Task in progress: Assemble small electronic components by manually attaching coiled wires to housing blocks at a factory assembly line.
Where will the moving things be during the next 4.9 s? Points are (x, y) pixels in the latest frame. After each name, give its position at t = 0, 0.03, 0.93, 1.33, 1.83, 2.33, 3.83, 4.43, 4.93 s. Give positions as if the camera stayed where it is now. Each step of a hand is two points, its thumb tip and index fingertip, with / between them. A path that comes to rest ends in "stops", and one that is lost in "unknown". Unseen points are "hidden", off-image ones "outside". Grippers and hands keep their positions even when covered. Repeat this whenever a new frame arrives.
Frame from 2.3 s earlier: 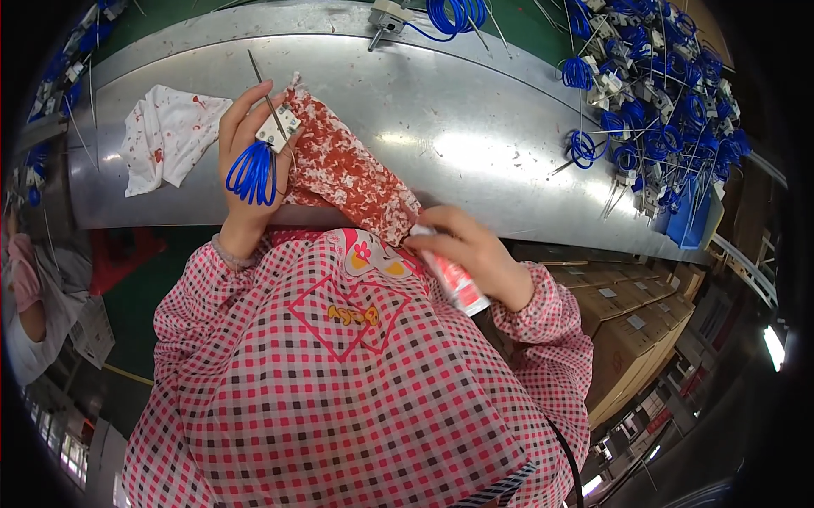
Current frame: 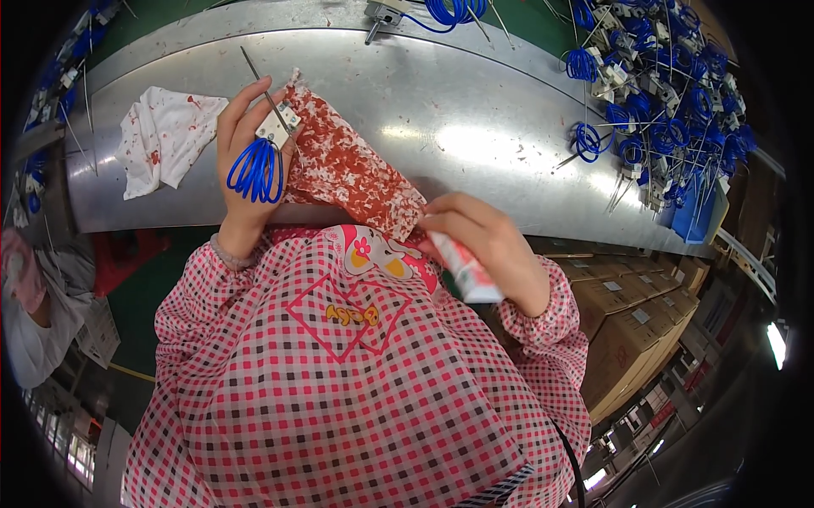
red and white glue tube: (463, 267) (468, 255) (475, 260) (463, 295) (516, 247) (499, 213) (647, 374) (643, 396) (660, 358)
white block with blue coil: (268, 144) (268, 144) (271, 143) (270, 143) (271, 143) (272, 144) (439, 284) (430, 283) (429, 265)
left hand: (296, 126)/(284, 90) (295, 127)/(283, 90) (298, 125)/(286, 89) (297, 124)/(287, 90) (298, 126)/(287, 90) (297, 128)/(288, 91) (472, 294)/(552, 223) (459, 298)/(546, 222) (460, 276)/(544, 194)
right hand: (438, 244)/(434, 221) (436, 238)/(436, 216) (442, 240)/(443, 220) (451, 267)/(432, 243) (470, 237)/(470, 220) (461, 201)/(466, 202) (685, 392)/(690, 358) (673, 418)/(673, 374) (691, 396)/(678, 345)

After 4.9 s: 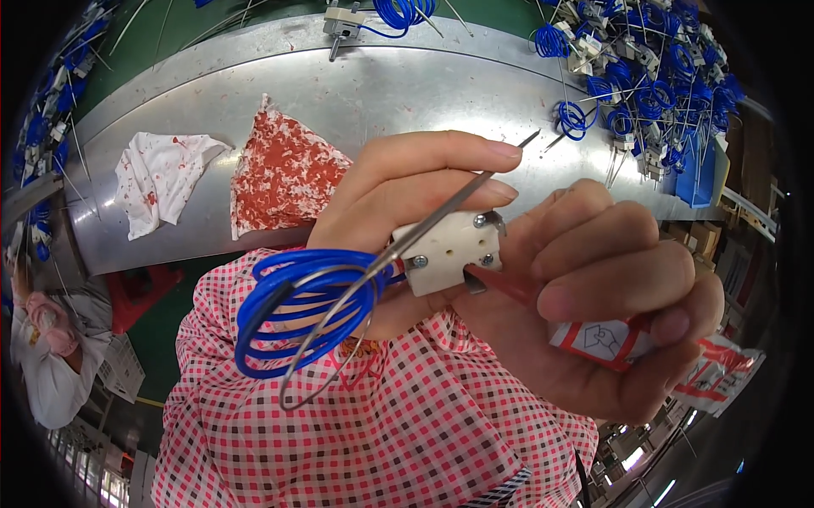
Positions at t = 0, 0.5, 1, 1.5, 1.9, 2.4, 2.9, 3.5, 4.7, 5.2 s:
red and white glue tube: (642, 352) (658, 313) (767, 281) hidden hidden hidden hidden (721, 312) (745, 312) (765, 348)
white block with blue coil: (397, 276) (390, 285) (396, 239) (272, 194) (218, 199) (222, 186) (215, 196) hidden hidden hidden
left hand: (436, 280)/(499, 187) (450, 290)/(492, 206) (480, 253)/(525, 151) (429, 220)/outside (395, 207)/outside (406, 202)/outside (388, 249)/outside unknown
right hand: (687, 391)/(658, 339) (706, 319)/(684, 279) unknown

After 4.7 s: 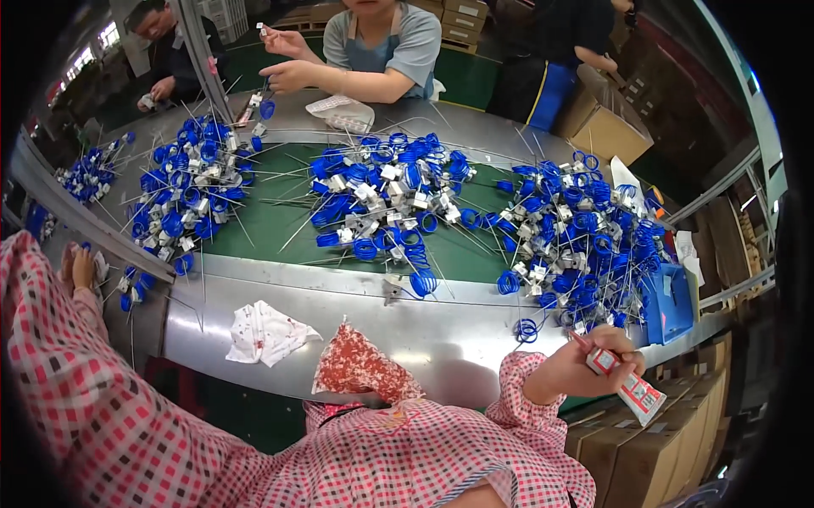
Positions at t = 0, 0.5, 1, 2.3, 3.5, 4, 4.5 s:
red and white glue tube: (623, 378) (609, 378) (624, 363) (424, 372) (382, 361) (384, 344) (400, 333)
white block with blue coil: hidden hidden hidden (293, 312) (322, 312) (335, 304) (339, 309)
right hand: (642, 363)/(626, 354) (622, 366)/(613, 354) (618, 338)/(633, 333) (406, 365)/(412, 352) (364, 356)/(365, 341) (366, 343)/(369, 330) (377, 332)/(381, 325)

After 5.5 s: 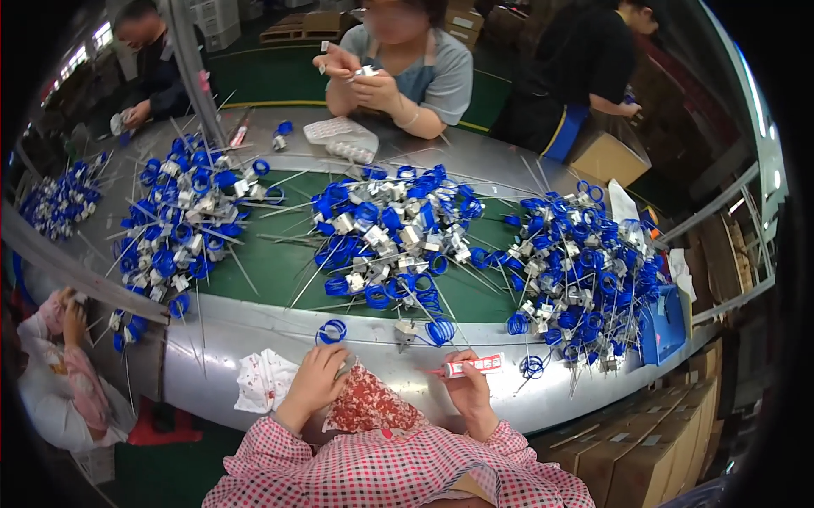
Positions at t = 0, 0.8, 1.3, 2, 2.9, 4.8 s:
red and white glue tube: (472, 366) (560, 343) (585, 332) (601, 425) (593, 445) (623, 394)
white block with blue coil: (334, 348) (239, 308) (255, 272) (439, 393) (447, 419) (468, 376)
left hand: (344, 377)/(346, 354) (245, 339)/(196, 281) (245, 278)/(285, 238) (428, 314)/(490, 364) (443, 323)/(485, 392) (477, 299)/(510, 363)
right hand: (464, 362)/(458, 359) (559, 331)/(548, 333) (589, 315)/(575, 321) (618, 419)/(606, 392) (599, 441)/(600, 413) (631, 380)/(626, 362)

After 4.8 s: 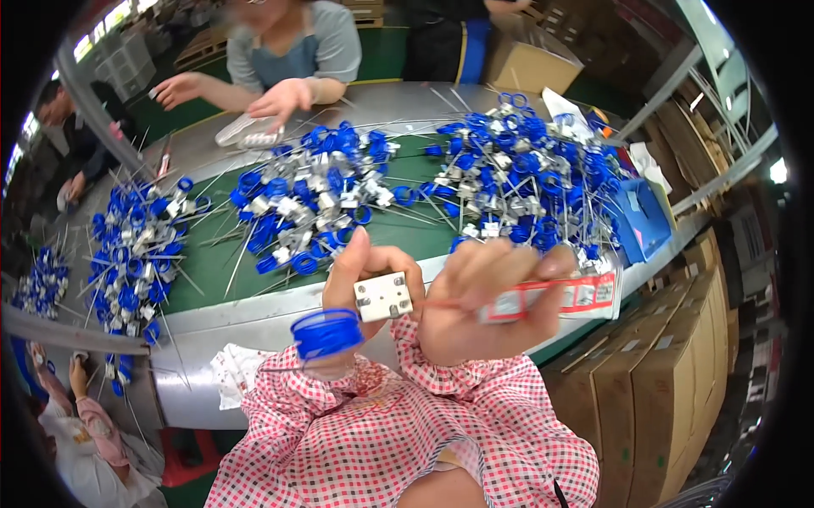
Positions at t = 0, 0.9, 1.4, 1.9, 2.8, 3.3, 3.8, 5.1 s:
red and white glue tube: (549, 300) (639, 336) (589, 314) (567, 304) (592, 298) (508, 342) (508, 332) (482, 308)
white block with blue coil: hidden hidden (291, 196) (222, 179) (250, 267) (356, 325) (362, 334) (349, 328)
left hand: (343, 227)/(414, 290) (520, 130)/(518, 122) (300, 216)/(290, 196) (237, 203)/(223, 181) (235, 229)/(258, 234) (336, 229)/(397, 289) (349, 229)/(410, 295) (338, 225)/(396, 301)
right hand: (559, 279)/(537, 254) (649, 320)/(640, 316) (587, 289)/(580, 284) (565, 280)/(559, 276) (590, 276)/(586, 275) (523, 322)/(510, 288) (512, 315)/(496, 279) (473, 289)/(467, 255)

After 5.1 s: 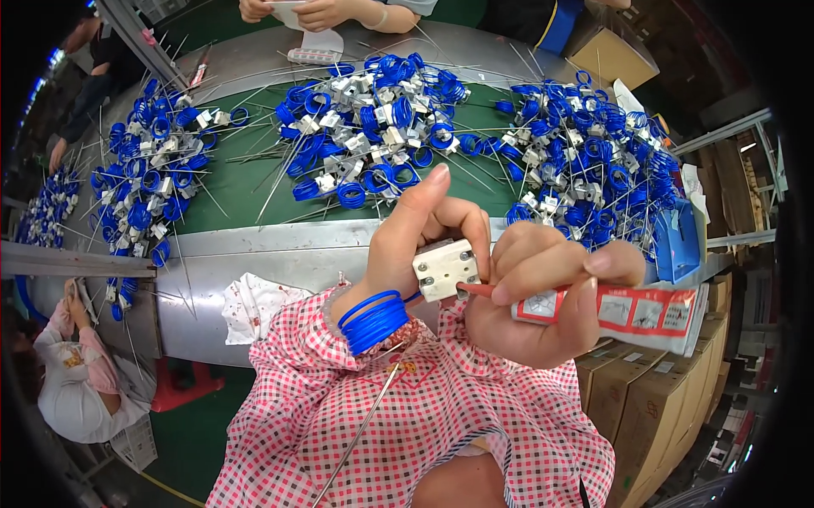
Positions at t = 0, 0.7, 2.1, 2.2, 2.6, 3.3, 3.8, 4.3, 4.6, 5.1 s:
red and white glue tube: (605, 310) (589, 242) (639, 323) (636, 320) (643, 309) (652, 331) (661, 334) (689, 352) (658, 397) (645, 388)
white block with blue coil: (417, 291) (376, 237) hidden hidden hidden hidden hidden hidden hidden hidden
white block with blue coil: hidden hidden (356, 80) (355, 81) (268, 68) (434, 240) (444, 169) (485, 282) (502, 319) (499, 320)
left hand: (425, 160)/(479, 267) (384, 150)/(425, 215) (337, 101)/(354, 86) (336, 101)/(351, 86) (264, 77)/(263, 50) (450, 169)/(481, 237) (413, 119)/(479, 137) (492, 296)/(515, 199) (484, 336)/(522, 236) (474, 327)/(520, 234)
right hand: (597, 284)/(605, 245) (582, 211)/(576, 187) (641, 297)/(637, 298) (639, 295)/(637, 295) (647, 283)/(644, 279) (668, 304)/(678, 272) (685, 333)/(700, 294) (710, 347)/(725, 309) (678, 398)/(700, 361) (661, 379)/(691, 336)

